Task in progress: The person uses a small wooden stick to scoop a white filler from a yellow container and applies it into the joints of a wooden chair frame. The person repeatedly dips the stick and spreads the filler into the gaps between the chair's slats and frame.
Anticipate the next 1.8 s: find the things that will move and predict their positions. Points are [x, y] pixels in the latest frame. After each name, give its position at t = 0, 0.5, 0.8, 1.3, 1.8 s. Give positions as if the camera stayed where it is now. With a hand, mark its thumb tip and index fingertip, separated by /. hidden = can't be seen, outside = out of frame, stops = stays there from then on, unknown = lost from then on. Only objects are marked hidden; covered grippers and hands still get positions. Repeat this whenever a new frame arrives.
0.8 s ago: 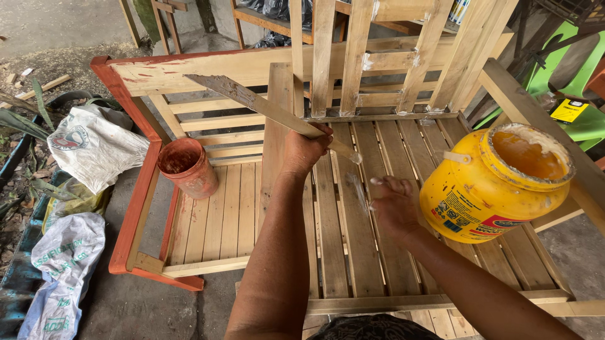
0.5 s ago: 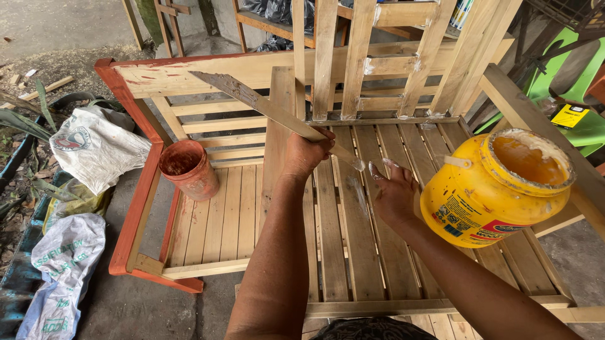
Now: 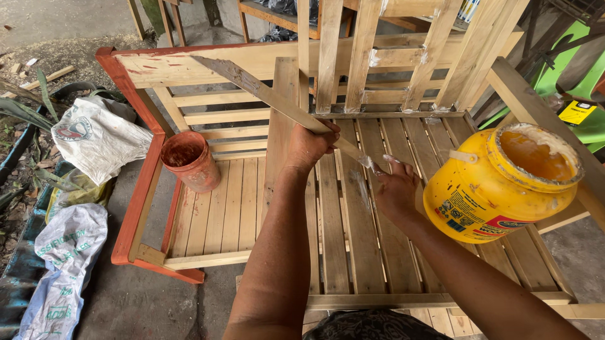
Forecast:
right hand: [387, 187]/[372, 169] [387, 205]/[373, 200] [385, 209]/[374, 207] [385, 221]/[369, 209] [381, 207]/[365, 193]

